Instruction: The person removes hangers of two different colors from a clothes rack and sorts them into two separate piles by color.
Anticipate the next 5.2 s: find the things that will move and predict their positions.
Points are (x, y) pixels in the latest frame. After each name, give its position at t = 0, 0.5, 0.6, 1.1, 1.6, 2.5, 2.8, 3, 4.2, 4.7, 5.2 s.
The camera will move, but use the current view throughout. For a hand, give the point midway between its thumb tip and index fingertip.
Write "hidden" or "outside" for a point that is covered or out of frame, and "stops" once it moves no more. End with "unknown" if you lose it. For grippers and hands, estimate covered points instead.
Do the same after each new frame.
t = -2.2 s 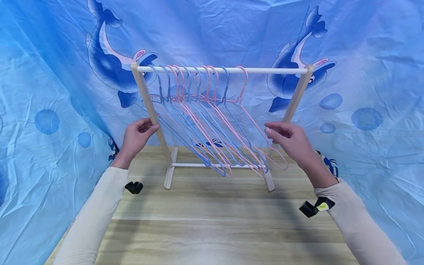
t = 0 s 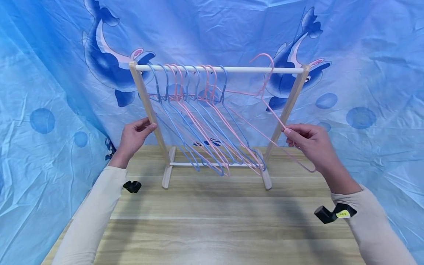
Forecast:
pink wire hanger: (260, 111) (277, 127) (278, 130) (277, 147) (274, 167) (236, 192) (221, 196) (209, 198) (179, 209) stops
right hand: (281, 131) (298, 146) (300, 149) (302, 166) (298, 183) (258, 203) (243, 206) (230, 207) (199, 212) stops

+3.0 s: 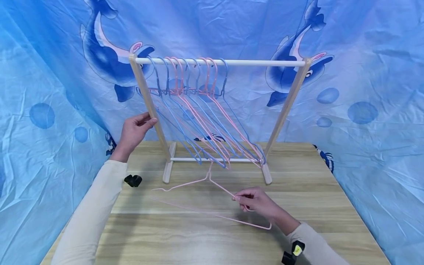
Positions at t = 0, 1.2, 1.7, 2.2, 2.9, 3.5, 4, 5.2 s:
pink wire hanger: (209, 193) (180, 204) stops
right hand: (231, 202) (200, 207) (199, 208) (197, 209) (198, 209) (202, 201) (220, 199) (273, 155)

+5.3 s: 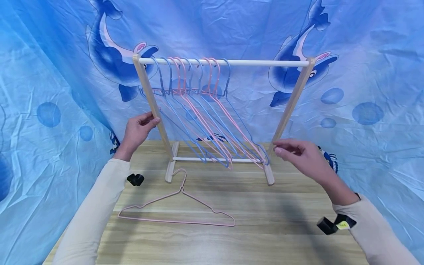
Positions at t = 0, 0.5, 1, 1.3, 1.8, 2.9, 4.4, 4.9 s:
blue wire hanger: (227, 112) (227, 112) (226, 112) (227, 111) (230, 108) (254, 112) (302, 163) (305, 179)
right hand: (272, 147) (245, 120) (236, 122) (238, 120) (241, 118) (270, 126) (324, 172) (329, 187)

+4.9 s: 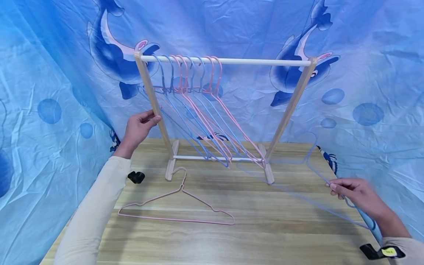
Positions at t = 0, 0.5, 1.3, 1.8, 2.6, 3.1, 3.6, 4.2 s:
blue wire hanger: (305, 179) (294, 193) (290, 203) (289, 205) stops
right hand: (329, 187) (318, 200) (316, 207) (313, 209) (315, 209) (315, 205) (314, 183) (291, 143)

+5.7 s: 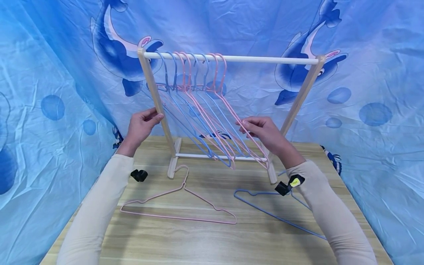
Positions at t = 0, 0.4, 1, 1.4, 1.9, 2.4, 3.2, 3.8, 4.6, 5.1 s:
pink wire hanger: (222, 108) (223, 108) (227, 106) (228, 103) (235, 104) (247, 99) (273, 122) (277, 146) (266, 172) (245, 185)
right hand: (237, 123) (239, 123) (244, 119) (247, 117) (253, 118) (268, 116) (296, 140) (300, 164) (285, 187) (266, 198)

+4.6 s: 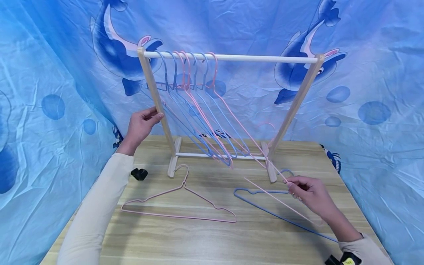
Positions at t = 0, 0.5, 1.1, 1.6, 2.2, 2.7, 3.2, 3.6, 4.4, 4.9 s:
pink wire hanger: (265, 171) (244, 184) (222, 191) (199, 194) (186, 195) (185, 198) stops
right hand: (284, 185) (265, 196) (243, 202) (220, 198) (206, 198) (203, 200) (203, 201) (203, 201) (212, 197) (242, 188)

